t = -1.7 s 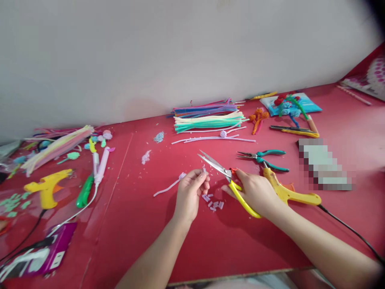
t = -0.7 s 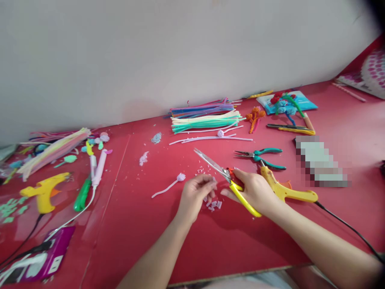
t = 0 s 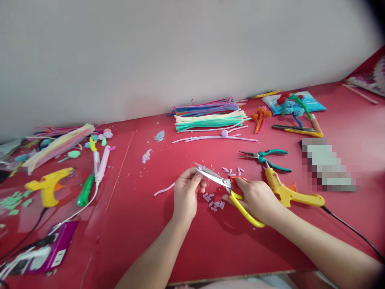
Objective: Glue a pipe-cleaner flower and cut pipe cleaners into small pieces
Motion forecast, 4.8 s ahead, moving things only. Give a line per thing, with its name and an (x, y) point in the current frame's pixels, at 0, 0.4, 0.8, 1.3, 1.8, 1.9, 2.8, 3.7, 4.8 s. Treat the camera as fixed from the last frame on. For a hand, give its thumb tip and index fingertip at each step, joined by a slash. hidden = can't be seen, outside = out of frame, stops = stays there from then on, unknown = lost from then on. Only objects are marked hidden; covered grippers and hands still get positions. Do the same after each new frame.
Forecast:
yellow and red handled scissors: (228, 185) (228, 185) (228, 184) (228, 185) (229, 183) (228, 180) (237, 173) (242, 160) (239, 164)
small lilac pipe-cleaner piece: hidden hidden hidden hidden hidden hidden (228, 190) (208, 175) (219, 183)
left hand: (201, 174)/(203, 175) (201, 175)/(203, 176) (201, 175)/(203, 175) (202, 175)/(203, 176) (201, 174)/(203, 173) (202, 174)/(204, 173) (226, 191)/(227, 195) (207, 180)/(208, 179) (216, 186)/(219, 185)
right hand: (228, 195)/(241, 193) (229, 196)/(241, 193) (230, 195)/(242, 193) (230, 196)/(243, 195) (230, 193)/(243, 194) (230, 192)/(242, 192) (236, 189)/(238, 193) (249, 172)/(252, 172) (246, 173)/(246, 174)

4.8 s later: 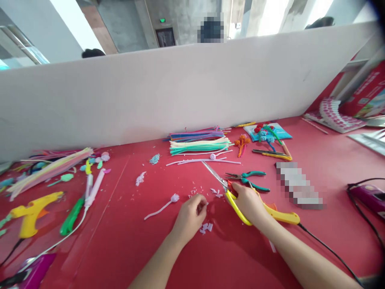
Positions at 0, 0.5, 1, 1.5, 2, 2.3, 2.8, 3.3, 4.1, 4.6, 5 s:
yellow and red handled scissors: (225, 185) (224, 185) (218, 184) (223, 182) (213, 195) (220, 190) (213, 201) (214, 197) (212, 203) stops
small lilac pipe-cleaner piece: (207, 204) (206, 199) (203, 200) (201, 200) (207, 205) (200, 201) (210, 208) (190, 192) (185, 190) stops
left hand: (204, 206)/(207, 205) (203, 202)/(206, 202) (201, 202)/(203, 203) (200, 202)/(203, 203) (208, 208)/(209, 211) (200, 202)/(202, 203) (207, 211)/(210, 211) (192, 195)/(192, 195) (187, 194)/(187, 194) stops
right hand: (231, 193)/(232, 195) (231, 196)/(233, 195) (226, 196)/(223, 192) (226, 193)/(227, 191) (212, 207)/(215, 208) (218, 201)/(221, 203) (214, 210)/(221, 210) (218, 208)/(223, 201) (215, 213)/(225, 209) stops

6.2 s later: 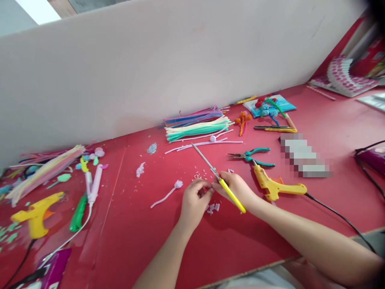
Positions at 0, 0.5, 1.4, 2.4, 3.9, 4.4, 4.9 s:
small lilac pipe-cleaner piece: (212, 187) (202, 178) (190, 180) (189, 178) hidden hidden hidden
small lilac pipe-cleaner piece: hidden hidden hidden hidden (213, 190) (192, 177) (187, 176)
left hand: (213, 190)/(213, 191) (202, 183)/(201, 182) (195, 182)/(196, 181) (193, 180)/(193, 180) (211, 193)/(215, 192) (193, 179)/(194, 177) (189, 179)/(191, 179)
right hand: (216, 186)/(220, 188) (220, 187)/(227, 186) (220, 194)/(228, 188) (221, 195)/(230, 188) (218, 189)/(225, 190) (221, 191)/(230, 187) (220, 194)/(230, 191)

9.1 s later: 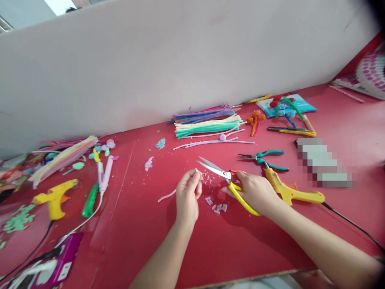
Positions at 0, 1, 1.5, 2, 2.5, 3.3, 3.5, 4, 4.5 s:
yellow and red handled scissors: (227, 175) (234, 168) (228, 176) (231, 187) (235, 189) (233, 180) (233, 180) (234, 184) (236, 190)
small lilac pipe-cleaner piece: hidden hidden (224, 205) (228, 196) (229, 196) (230, 193) (229, 192) (229, 193) (206, 177)
left hand: (199, 175)/(201, 176) (210, 183)/(212, 185) (226, 207)/(228, 207) (230, 199)/(231, 199) (227, 198)/(230, 198) (228, 194)/(228, 193) (228, 194)/(229, 193) (229, 193)/(229, 194) (204, 178)/(204, 182)
right hand: (229, 186)/(239, 185) (244, 176)/(247, 174) (238, 184)/(239, 181) (235, 195)/(238, 198) (237, 196)/(239, 197) (237, 194)/(237, 195) (236, 193)/(237, 195) (236, 193)/(239, 195) (235, 204)/(249, 204)

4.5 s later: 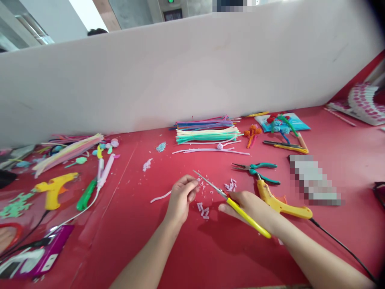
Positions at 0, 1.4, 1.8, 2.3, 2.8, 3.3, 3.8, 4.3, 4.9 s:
yellow and red handled scissors: (226, 197) (227, 186) (229, 183) (227, 184) (228, 182) (219, 191) stops
small lilac pipe-cleaner piece: (199, 181) (201, 180) (220, 197) (221, 199) (209, 186) (193, 177) stops
left hand: (197, 182)/(196, 186) (200, 184)/(203, 186) (218, 196)/(221, 203) (218, 202)/(219, 200) (209, 190)/(210, 191) (194, 182)/(195, 180) stops
right hand: (224, 210)/(237, 212) (223, 200)/(233, 205) (224, 199)/(225, 201) (227, 200)/(229, 202) (228, 195)/(237, 197) (221, 202)/(231, 200) (221, 202)/(230, 199) (220, 202)/(231, 202) (223, 201)/(233, 201)

